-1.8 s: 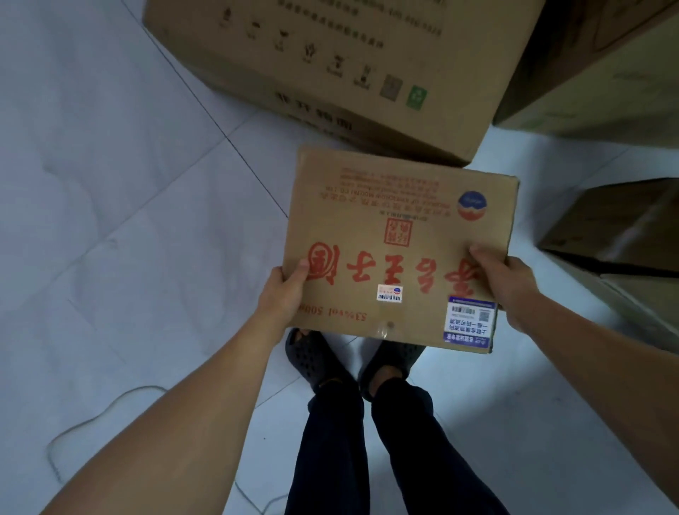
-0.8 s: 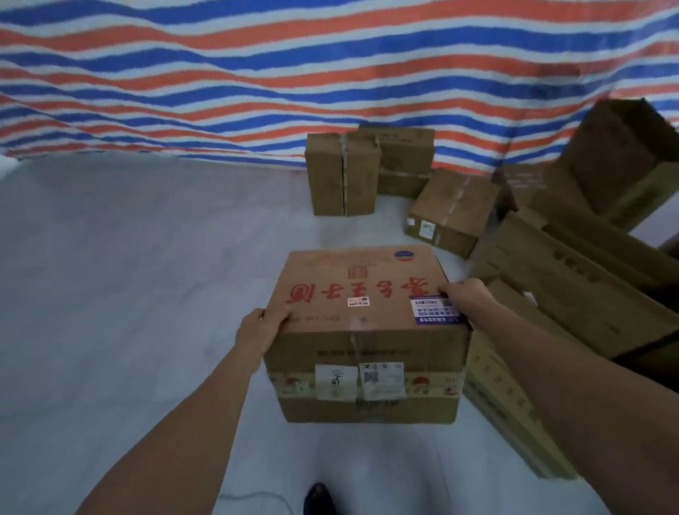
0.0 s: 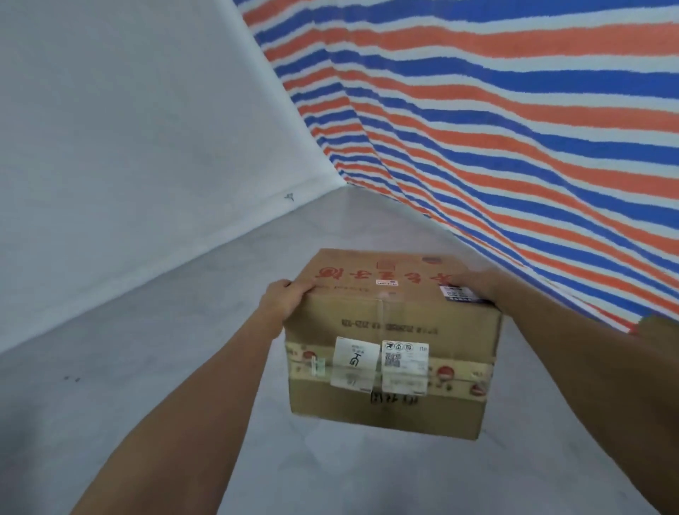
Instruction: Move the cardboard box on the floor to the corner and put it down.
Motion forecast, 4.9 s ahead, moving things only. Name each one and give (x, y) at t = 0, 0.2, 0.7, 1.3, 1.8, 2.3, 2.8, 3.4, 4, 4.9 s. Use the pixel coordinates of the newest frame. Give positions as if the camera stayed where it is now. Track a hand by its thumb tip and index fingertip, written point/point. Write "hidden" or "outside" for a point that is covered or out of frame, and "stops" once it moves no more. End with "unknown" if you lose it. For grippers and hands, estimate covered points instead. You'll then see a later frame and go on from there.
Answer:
cardboard box with red lettering: (390, 340) (329, 310) (203, 279) (95, 264) outside outside outside outside outside outside
left hand: (315, 276)/(304, 289) (246, 271)/(240, 284) (103, 238)/(103, 251) outside outside outside outside outside outside outside
right hand: (440, 276)/(458, 287) (352, 243)/(369, 254) (201, 216)/(218, 219) (76, 202)/(95, 205) outside outside outside outside outside outside

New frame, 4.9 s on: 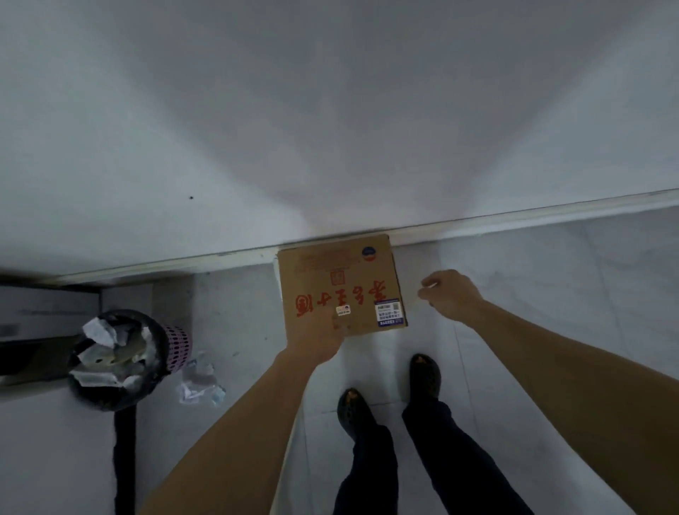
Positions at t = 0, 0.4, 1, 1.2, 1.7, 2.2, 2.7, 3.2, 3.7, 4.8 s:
left hand: (340, 327)/(339, 331) (613, 188)/(577, 162) unknown
right hand: (418, 290)/(422, 285) outside unknown

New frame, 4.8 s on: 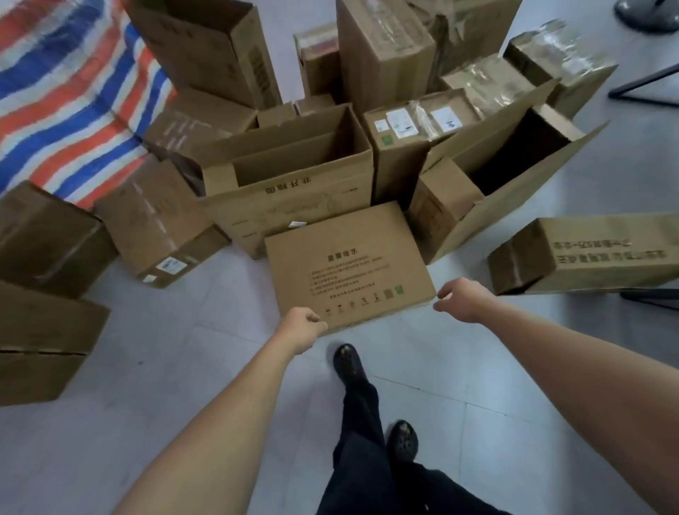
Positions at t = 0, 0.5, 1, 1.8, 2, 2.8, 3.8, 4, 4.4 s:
large cardboard box with black text: (348, 269) (348, 269) (352, 273) (346, 277) (337, 282) (301, 424) outside outside outside
left hand: (327, 323)/(321, 324) (328, 231)/(324, 229) (325, 235)/(313, 223) (321, 261)/(312, 255) (313, 287)/(300, 281) (289, 451)/(274, 442) outside outside outside
right hand: (435, 304)/(441, 300) (403, 229)/(405, 223) (365, 214)/(369, 200) (393, 206)/(410, 213) (378, 211)/(387, 216) (319, 307)/(327, 323) (226, 475)/(238, 442) (237, 490)/(229, 448) (262, 450)/(279, 427)

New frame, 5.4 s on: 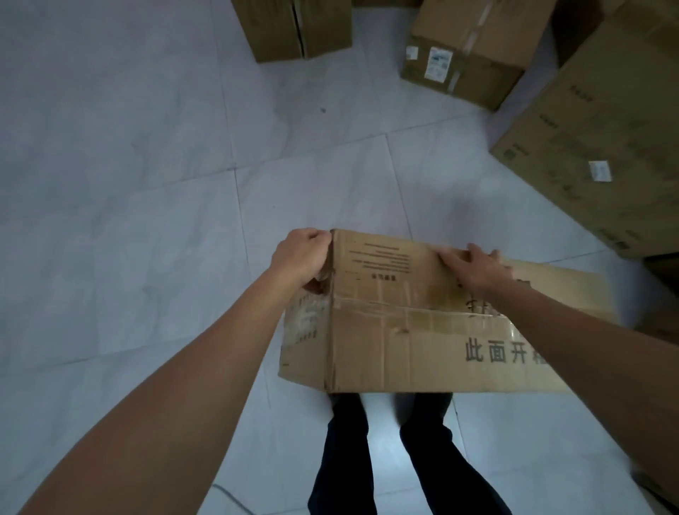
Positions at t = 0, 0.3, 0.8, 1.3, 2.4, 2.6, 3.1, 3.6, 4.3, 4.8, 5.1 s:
large cardboard box with black text: (435, 324) (609, 323) outside outside hidden hidden hidden hidden hidden hidden hidden
left hand: (328, 230)/(333, 239) (461, 252)/(465, 230) (528, 229)/(495, 225) (493, 222)/(448, 243) unknown
right hand: (442, 247)/(469, 245) (537, 212)/(531, 211) outside outside unknown

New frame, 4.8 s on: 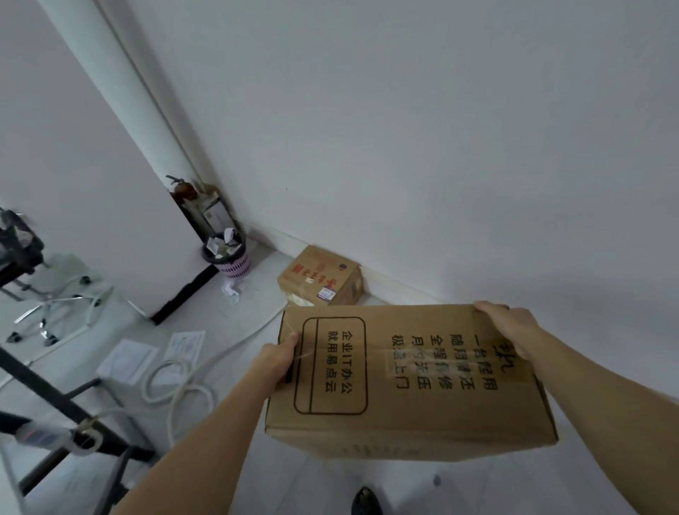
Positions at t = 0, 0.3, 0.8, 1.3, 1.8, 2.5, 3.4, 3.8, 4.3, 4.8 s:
large cardboard box with black text: (408, 379) (381, 292) (388, 236) (382, 240) (361, 246) (335, 241) (362, 243) hidden hidden hidden
left hand: (296, 326)/(285, 356) (309, 268)/(299, 293) (346, 248)/(342, 262) (368, 235)/(362, 244) (349, 257)/(343, 262) (321, 272)/(325, 263) (460, 407)/(473, 396) outside unknown
right hand: (471, 296)/(491, 314) (449, 268)/(469, 288) (446, 250)/(464, 263) (432, 272)/(451, 287) (405, 293)/(414, 316) (354, 289)/(356, 312) outside outside unknown

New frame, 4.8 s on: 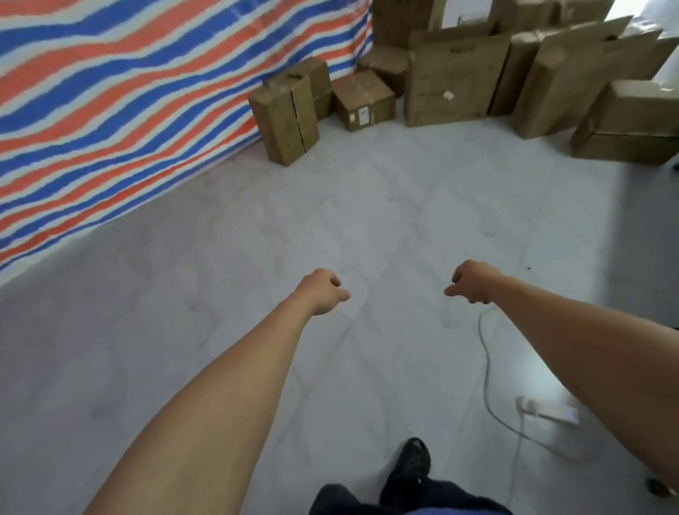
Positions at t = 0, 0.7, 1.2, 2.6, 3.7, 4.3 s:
worn narrow cardboard box with loose flaps: (285, 119) (285, 119) (285, 119) (285, 119) (285, 104) (252, 96)
left hand: (349, 294)/(339, 287) (316, 110)/(312, 111) (315, 60)/(311, 64) (279, 82)/(280, 84) (266, 73)/(270, 75) (239, 35)/(247, 32)
right hand: (446, 295)/(460, 293) (387, 110)/(395, 111) (368, 60)/(375, 63) (277, 67)/(277, 68) (274, 58)/(279, 60) (232, 36)/(235, 46)

